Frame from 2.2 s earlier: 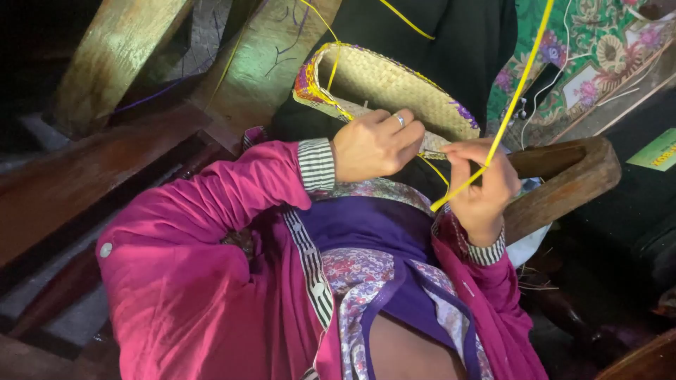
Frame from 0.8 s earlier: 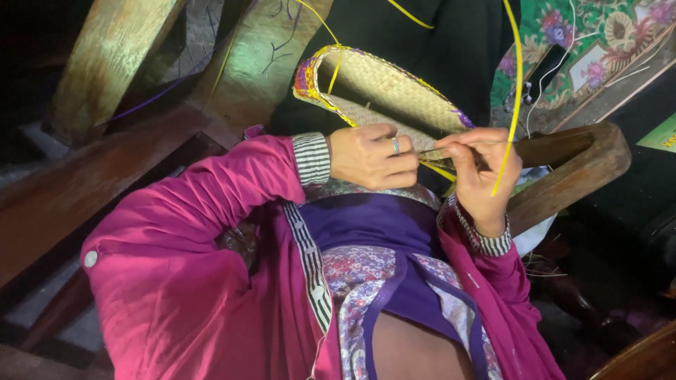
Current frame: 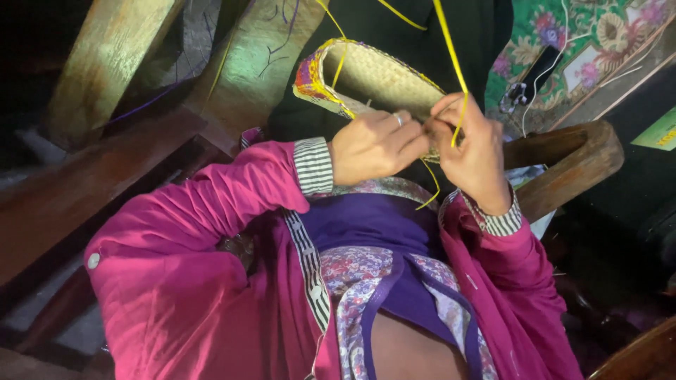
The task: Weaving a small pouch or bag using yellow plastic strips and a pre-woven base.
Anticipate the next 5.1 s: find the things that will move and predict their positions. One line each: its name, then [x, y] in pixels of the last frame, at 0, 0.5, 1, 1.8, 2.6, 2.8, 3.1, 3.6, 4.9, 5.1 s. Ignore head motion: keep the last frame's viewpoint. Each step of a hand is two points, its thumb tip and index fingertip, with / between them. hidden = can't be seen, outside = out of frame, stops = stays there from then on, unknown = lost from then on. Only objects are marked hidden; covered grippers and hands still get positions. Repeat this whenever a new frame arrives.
woven plaid pouch: [380, 95] [383, 77] [384, 95] [374, 113] [374, 112] [383, 104] [386, 113] [413, 103] [406, 97] [405, 97]
yellow plastic strip: [462, 87] [466, 23] [411, 26] [369, 44] [417, 149] [452, 195] [452, 211] [442, 126] [445, 108] [448, 113]
metal needle: hidden hidden hidden hidden [541, 311] hidden hidden hidden [414, 99] [415, 102]
left hand: [424, 141]/[416, 144] [433, 109]/[426, 103] [421, 83]/[424, 90] [400, 74]/[401, 74] [404, 70]/[404, 70] [406, 62]/[409, 57] [409, 72]/[420, 71] [433, 67]/[442, 65] [438, 53]/[435, 66] [438, 56]/[429, 66]
right hand: [432, 119]/[432, 112] [458, 74]/[451, 71] [470, 43]/[458, 54] [411, 138]/[405, 143] [461, 253]/[468, 256] outside/[542, 377] outside [431, 154]/[426, 158] [404, 124]/[401, 118] [407, 121]/[406, 112]

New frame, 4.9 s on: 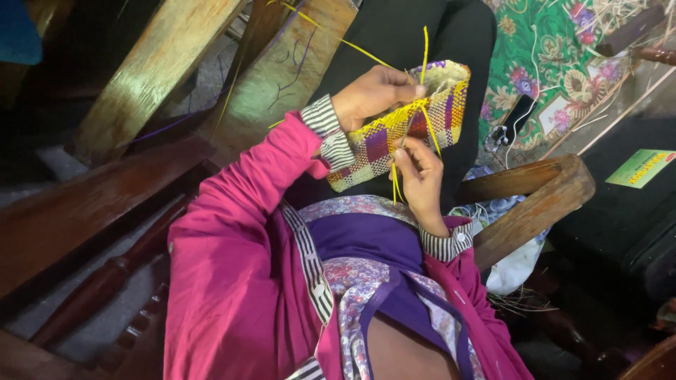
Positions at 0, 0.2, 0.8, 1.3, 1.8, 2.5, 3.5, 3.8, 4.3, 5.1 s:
woven plaid pouch: [399, 127] [398, 127] [400, 130] [399, 131] [398, 130] [400, 140] [407, 155] [400, 153] [407, 147] [400, 124]
yellow plastic strip: [433, 137] [435, 142] [444, 152] [431, 144] [433, 153] [444, 154] [468, 130] [436, 147] [444, 134] [463, 100]
metal needle: [407, 129] [407, 132] [412, 133] [397, 139] [404, 138] [412, 136] hidden hidden hidden hidden
left hand: [426, 91]/[424, 103] [426, 94]/[419, 103] [435, 107]/[425, 112] [426, 109]/[416, 113] [432, 108]/[425, 106] [429, 112]/[423, 115] [442, 143]/[435, 148] [441, 128]/[443, 127] [441, 170]/[424, 166] [434, 123]/[437, 110]
right hand: [398, 150]/[395, 145] [400, 149]/[399, 140] [400, 147]/[398, 145] [386, 150]/[388, 148] [380, 147]/[384, 141] [403, 146]/[403, 145] [581, 64]/[584, 71] [463, 125]/[469, 114] [467, 121]/[467, 117] [493, 104]/[490, 92]

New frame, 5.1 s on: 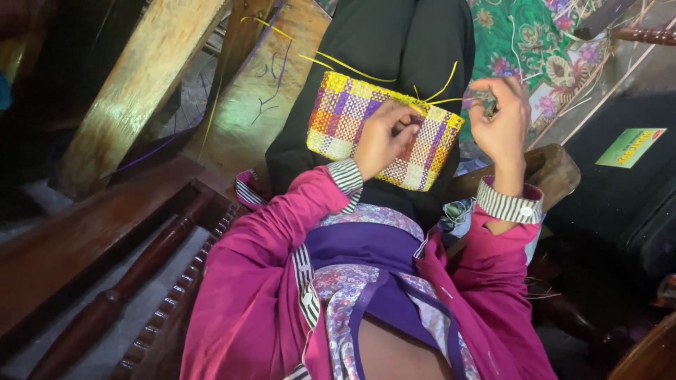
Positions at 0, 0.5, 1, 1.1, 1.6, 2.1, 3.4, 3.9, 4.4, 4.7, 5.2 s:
woven plaid pouch: [384, 130] [394, 128] [390, 125] [390, 131] [390, 147] [394, 156] [389, 145] stops
yellow plastic strip: [444, 101] [445, 98] [439, 94] [432, 105] [429, 127] [444, 133] [442, 119] [429, 125] [424, 126] stops
left hand: [418, 127]/[420, 113] [430, 116]/[424, 119] [423, 107]/[426, 110] [425, 110]/[423, 115] [424, 136]/[420, 139] [428, 140]/[428, 146] [416, 137]/[411, 136] [426, 139]/[420, 131] [421, 138]/[410, 129] [413, 130]/[413, 124] [414, 139]/[408, 129]
right hand: [474, 103]/[470, 92] [465, 95]/[463, 93] [453, 95]/[447, 84] [440, 104]/[436, 97] [436, 124]/[431, 118] [453, 122]/[451, 120] [467, 104]/[469, 108] [438, 119]/[437, 120] [432, 120]/[432, 121] [425, 126]/[434, 125] [427, 119]/[431, 120]

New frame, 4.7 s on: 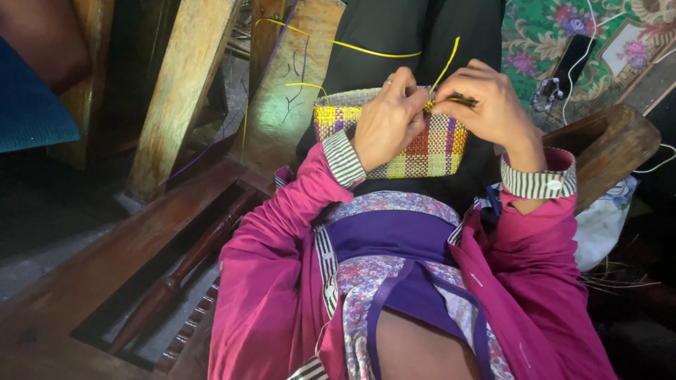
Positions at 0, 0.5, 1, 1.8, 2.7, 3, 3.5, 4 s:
left hand: [418, 112]/[415, 106] [420, 121]/[411, 112] [417, 111]/[413, 112] [403, 104]/[405, 103] [422, 129]/[415, 113] [418, 121]/[412, 117] [435, 119]/[428, 113] [420, 117]/[414, 115]
right hand: [430, 106]/[441, 104] [433, 98]/[438, 98] [433, 98]/[436, 99] [449, 94]/[441, 96] [449, 100]/[446, 103] [441, 103]/[448, 105] stops

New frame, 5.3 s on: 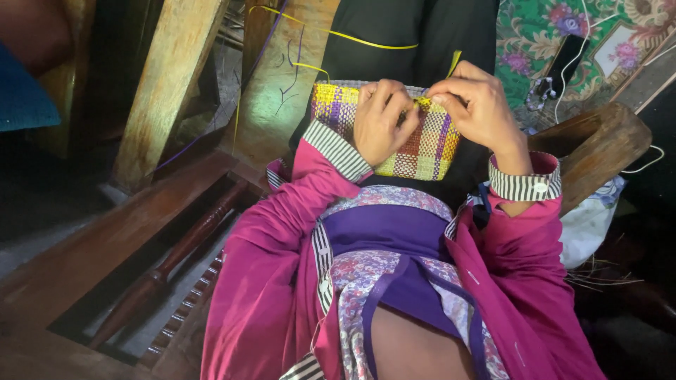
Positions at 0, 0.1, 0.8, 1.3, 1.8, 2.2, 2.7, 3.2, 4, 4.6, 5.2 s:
woven plaid pouch: [386, 129] [386, 129] [388, 127] [389, 125] [388, 125] [389, 126] [394, 61] [391, 105] [380, 118] [393, 74] [402, 86]
yellow plastic strip: [424, 101] [425, 101] [439, 93] [446, 91] [434, 85] [462, 70] [450, 71] [460, 74] [420, 101] [443, 92] [450, 116]
left hand: [415, 108]/[410, 106] [412, 105]/[411, 104] [414, 110]/[427, 101] [409, 108]/[421, 85] [408, 113]/[415, 87] [417, 107]/[412, 87] [434, 84]/[425, 74] [421, 103]/[423, 75] [410, 109]/[422, 72] [431, 112]/[429, 100] [437, 123]/[438, 111]
right hand: [440, 93]/[430, 93] [441, 92]/[428, 93] [458, 85]/[439, 85] [484, 80]/[465, 76] [450, 89]/[443, 69] [514, 77]/[512, 71] [436, 88]/[443, 88] [478, 54]/[478, 61] [441, 110]/[440, 111] [447, 93]/[448, 100] [446, 106]/[450, 107]

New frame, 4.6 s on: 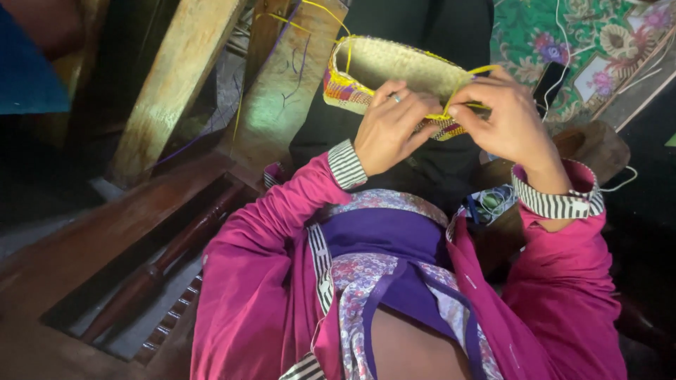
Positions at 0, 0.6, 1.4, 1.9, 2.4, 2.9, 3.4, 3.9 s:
woven plaid pouch: [404, 87] [411, 98] [405, 109] [406, 117] [405, 120] [409, 119] [414, 113] [415, 104]
yellow plastic strip: [449, 106] [455, 128] [468, 165] [501, 182] [510, 197] [518, 212] [551, 150] [473, 129]
metal needle: hidden hidden hidden hidden hidden [454, 154] [473, 112] hidden
left hand: [437, 123]/[437, 111] [443, 133]/[444, 122] [432, 148]/[435, 143] [430, 156]/[432, 139] [432, 160]/[430, 157] [443, 157]/[440, 158] [460, 148]/[451, 144] [459, 147]/[446, 147]
right hand: [452, 106]/[453, 113] [451, 118]/[455, 119] [443, 131]/[450, 130] [554, 145]/[550, 109] unknown

